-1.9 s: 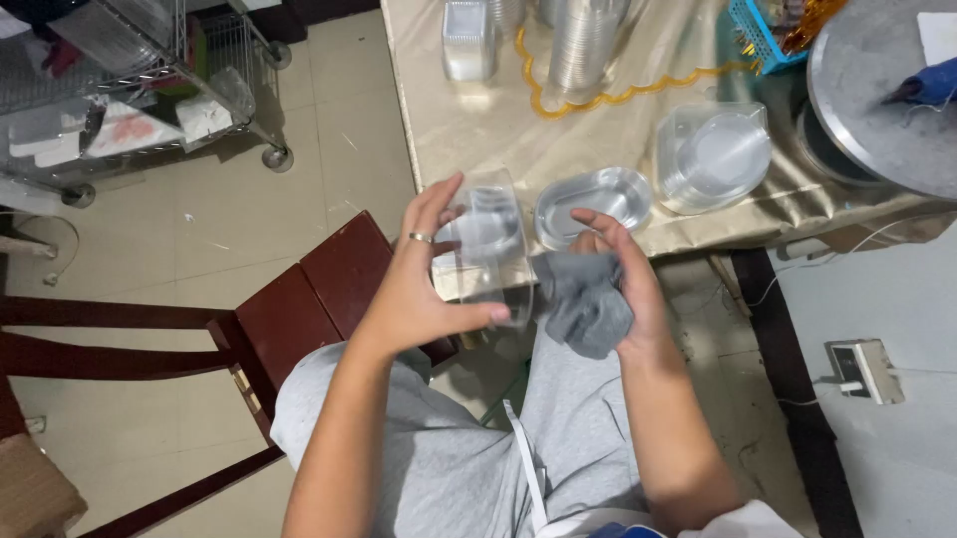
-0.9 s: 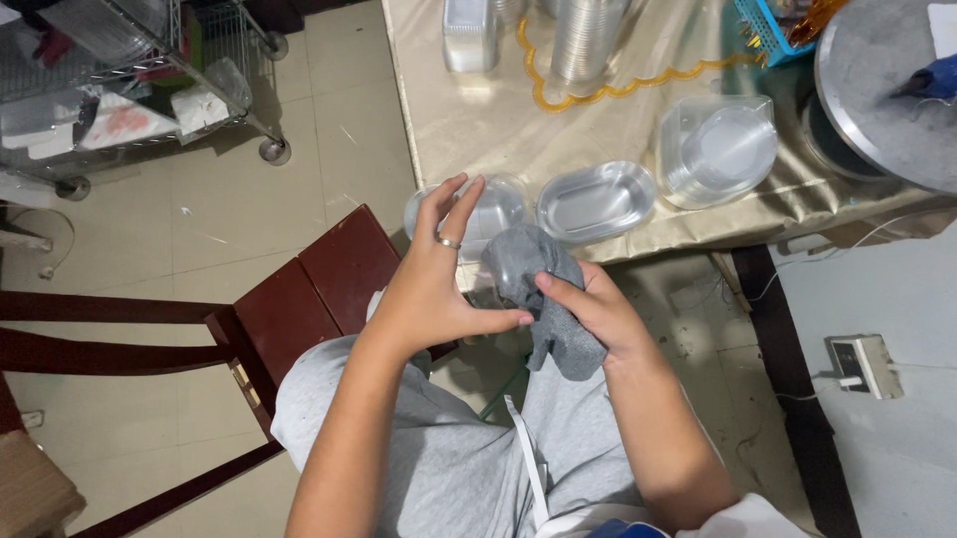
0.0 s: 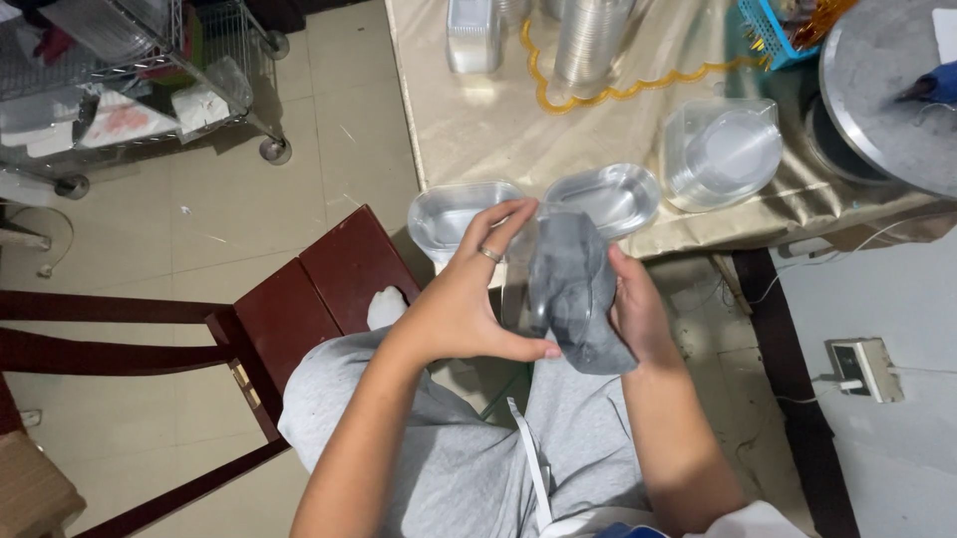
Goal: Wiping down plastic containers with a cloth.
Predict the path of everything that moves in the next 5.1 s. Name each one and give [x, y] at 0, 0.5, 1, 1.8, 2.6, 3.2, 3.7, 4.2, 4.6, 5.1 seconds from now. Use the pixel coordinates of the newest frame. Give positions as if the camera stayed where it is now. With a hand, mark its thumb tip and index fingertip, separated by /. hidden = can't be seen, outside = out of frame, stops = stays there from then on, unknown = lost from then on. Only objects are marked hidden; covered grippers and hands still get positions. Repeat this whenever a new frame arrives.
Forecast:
gray cloth: [579, 291] [564, 307] [568, 297] [573, 288] [568, 306] [599, 370] [589, 361] [593, 361] [596, 349] [595, 351]
clear oval plastic container: [544, 276] [502, 242] [520, 255] [534, 268] [499, 260] [508, 255] [509, 262] [522, 271] [522, 280] [526, 280]
left hand: [549, 357]/[534, 201] [543, 312]/[478, 174] [543, 320]/[498, 186] [543, 342]/[514, 194] [520, 337]/[486, 184] [518, 330]/[482, 181] [519, 338]/[493, 186] [522, 346]/[500, 191] [518, 362]/[506, 202] [519, 361]/[508, 201]
right hand: [614, 245]/[564, 238] [598, 283]/[573, 284] [613, 258]/[555, 259] [618, 247]/[559, 245] [574, 257]/[548, 242] [656, 272]/[525, 271] [642, 275]/[524, 262] [658, 273]/[530, 261] [667, 256]/[544, 247] [664, 259]/[540, 253]

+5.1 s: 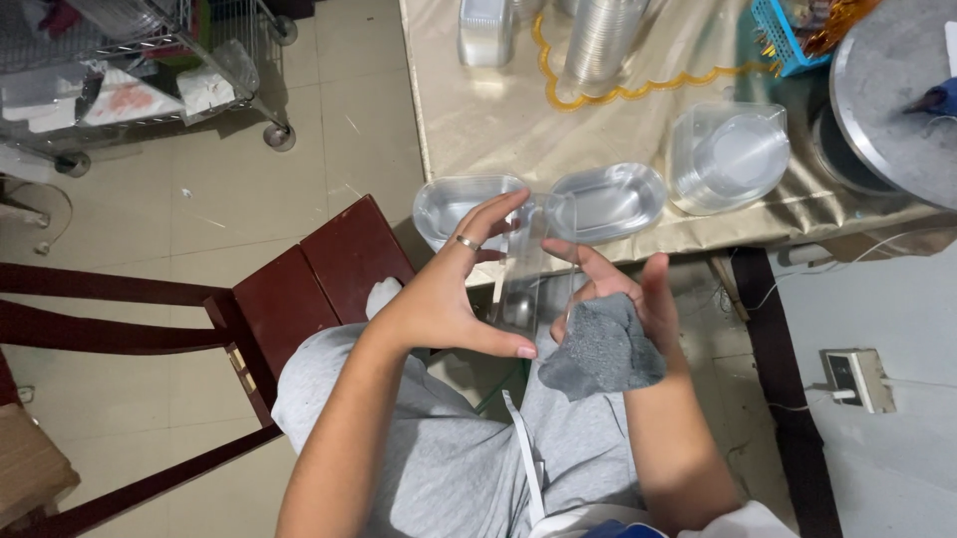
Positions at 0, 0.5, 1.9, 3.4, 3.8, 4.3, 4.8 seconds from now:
gray cloth: [601, 350] [600, 354] [600, 332] [594, 300] [575, 311] [602, 301] [567, 294]
clear oval plastic container: [537, 275] [540, 272] [537, 272] [565, 278] [523, 255] [575, 285] [558, 259]
left hand: [527, 356]/[521, 194] [529, 354]/[524, 192] [526, 353]/[520, 185] [562, 359]/[599, 236] [557, 323]/[528, 171] [569, 375]/[597, 228] [560, 274]/[536, 192]
right hand: [676, 259]/[549, 248] [684, 264]/[548, 243] [662, 230]/[558, 237] [624, 235]/[587, 237] [578, 255]/[560, 266] [638, 234]/[598, 245] [603, 255]/[575, 262]

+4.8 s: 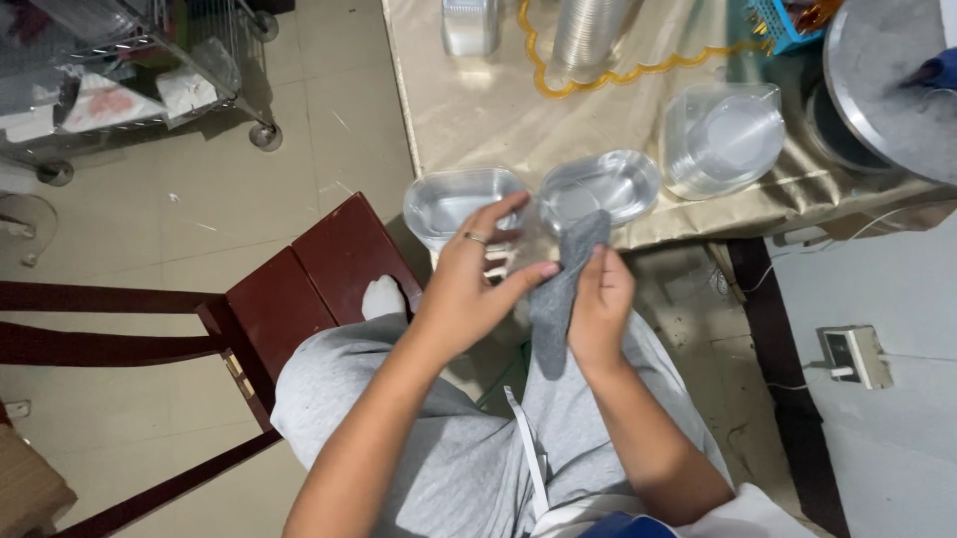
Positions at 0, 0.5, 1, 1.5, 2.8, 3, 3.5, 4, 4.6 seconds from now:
gray cloth: [561, 291] [511, 303] [462, 317] [506, 303] [649, 243] [642, 231] [672, 241] [694, 258] [645, 231]
clear oval plastic container: [550, 257] [496, 229] [467, 282] [443, 314] [561, 243] [580, 221] [591, 199] [599, 200] hidden
left hand: [552, 272]/[524, 190] [511, 238]/[458, 175] [453, 216]/[484, 213] [466, 248]/[499, 271] [568, 302]/[556, 213] [558, 289]/[594, 220] [572, 246]/[590, 220] [650, 220]/[640, 161] [638, 223]/[615, 153]
right hand: [595, 250]/[567, 259] [528, 269]/[510, 264] [483, 355]/[477, 312] [510, 297]/[537, 238] [658, 226]/[677, 207] [647, 217]/[676, 199] [711, 227]/[708, 219] [763, 253]/[738, 218] [652, 209]/[658, 172]

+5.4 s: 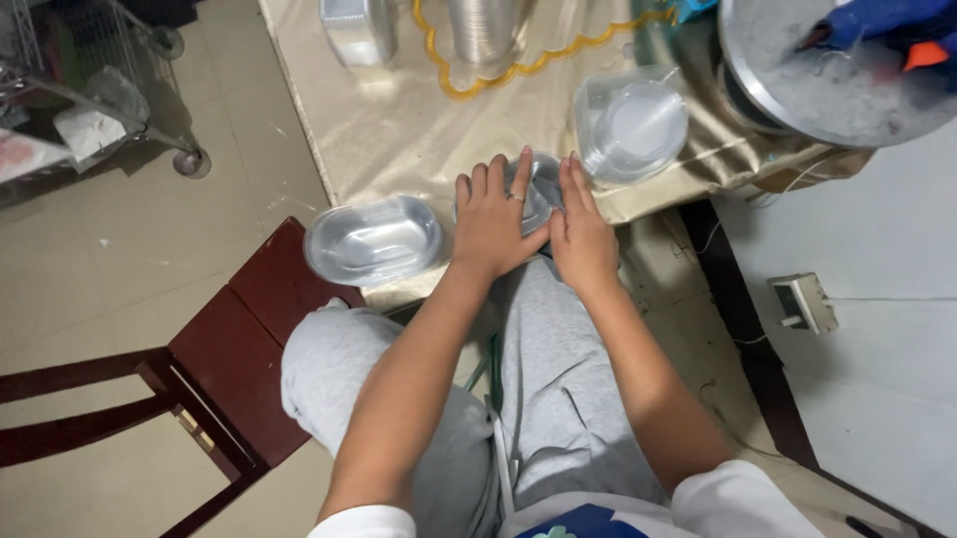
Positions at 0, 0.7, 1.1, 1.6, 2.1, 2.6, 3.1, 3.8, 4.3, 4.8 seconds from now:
gray cloth: [549, 202] [582, 259] [557, 307] [522, 291] [513, 291] [485, 299] [502, 228] [488, 242] [487, 249] [480, 241]
stack of clear oval containers: [514, 194] [514, 189] [535, 229] [497, 179] [482, 202] stops
left hand: [551, 225]/[523, 147] [524, 241]/[483, 153] [546, 259]/[492, 204] [488, 218]/[492, 152] [428, 258]/[435, 210] [373, 272]/[384, 264] [367, 268]/[378, 266] [361, 268]/[375, 262] [370, 262]/[376, 261] [364, 276]/[373, 262]
right hand: [560, 211]/[567, 158] [600, 239]/[618, 213] [570, 254]/[565, 243] [526, 270]/[554, 248] [507, 303]/[533, 270] [492, 288]/[499, 280] [543, 216]/[528, 201] [519, 232]/[508, 231] [514, 232]/[507, 227] [506, 236]/[499, 234]

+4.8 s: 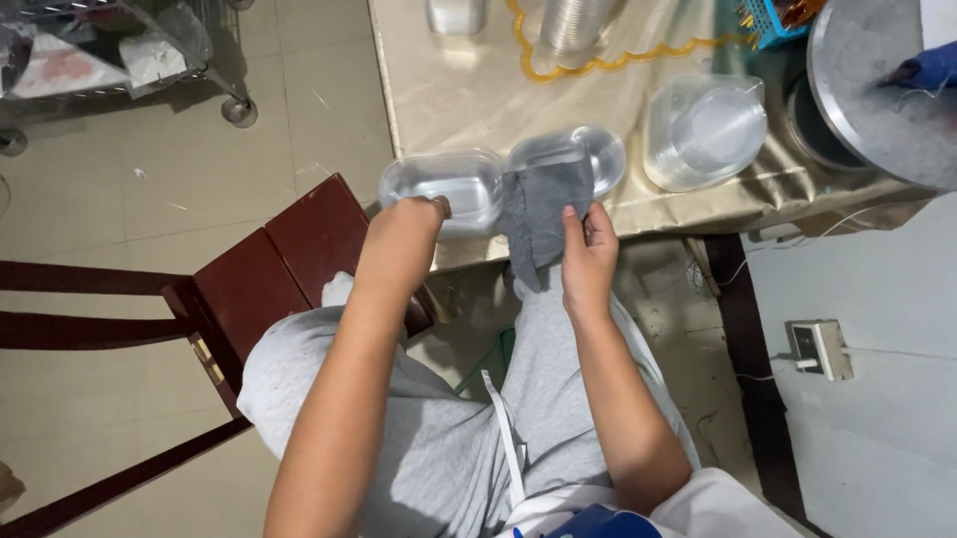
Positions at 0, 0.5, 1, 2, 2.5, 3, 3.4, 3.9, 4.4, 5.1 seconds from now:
gray cloth: [544, 209] [507, 291] [511, 310] [507, 298] [507, 298] [537, 290] [577, 368] [503, 285] [477, 228] [477, 216]
clear oval plastic container: [441, 188] [452, 200] [504, 225] [434, 209] [405, 178] [431, 204] [432, 200] [431, 204] [457, 236] [449, 248]
left hand: [429, 221]/[439, 209] [469, 243]/[471, 233] [483, 274]/[475, 259] [428, 233]/[428, 216] [399, 214]/[413, 200] [416, 228]/[432, 220] [423, 230]/[441, 222] [448, 223]/[447, 183] [448, 215]/[467, 190] [404, 172]/[463, 189]
right hand: [569, 210]/[562, 207] [488, 268]/[529, 184] [490, 283]/[531, 186] [514, 248]/[554, 183] [522, 233]/[530, 194] [560, 220]/[544, 228] [531, 362]/[541, 345] [544, 256]/[535, 241] [480, 288]/[465, 254] [454, 295]/[447, 229]

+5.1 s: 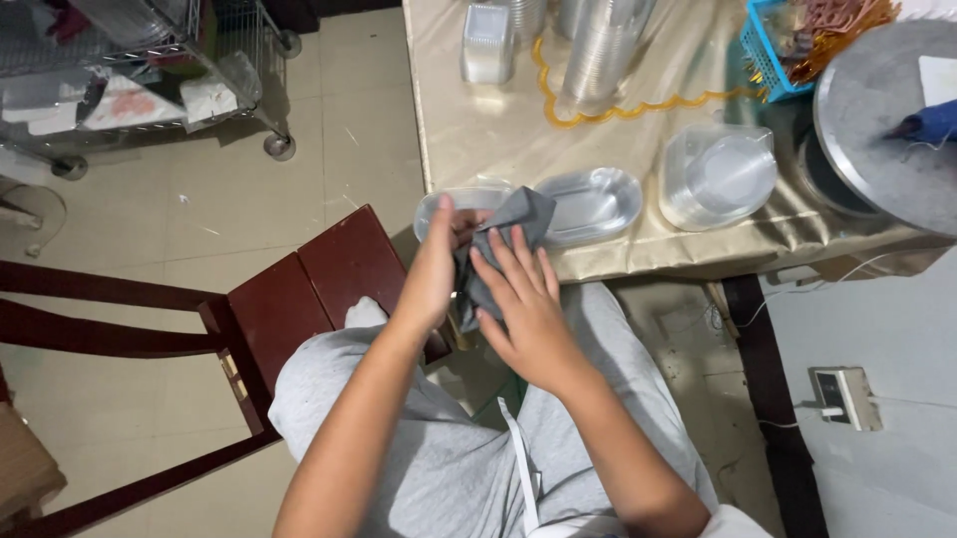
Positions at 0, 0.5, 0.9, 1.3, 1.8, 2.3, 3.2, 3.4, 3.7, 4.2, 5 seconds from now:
gray cloth: [505, 239] [504, 243] [513, 253] [513, 246] [520, 270] [544, 280] [542, 254] [551, 250] [537, 256] [504, 279] [578, 251]
clear oval plastic container: [477, 269] [479, 269] [481, 277] [485, 273] [468, 306] [502, 279] [515, 271] [517, 281] [512, 262] [479, 215] [539, 243]
left hand: [439, 198]/[491, 216] [443, 201]/[492, 221] [451, 201]/[494, 241] [452, 201]/[491, 244] [495, 231]/[484, 282] [474, 228]/[529, 260] [496, 248]/[520, 228] [509, 261]/[521, 238] [516, 259]/[502, 216] [471, 238]/[467, 162] [561, 297]/[570, 265]
right hand: [479, 314]/[475, 252] [484, 317]/[483, 248] [491, 301]/[514, 225] [477, 317]/[492, 240] [500, 298]/[515, 236] [528, 289]/[519, 267] [512, 298]/[566, 219] [523, 291]/[571, 215] [505, 313]/[555, 221] [486, 340]/[504, 254] [572, 269]/[587, 226]

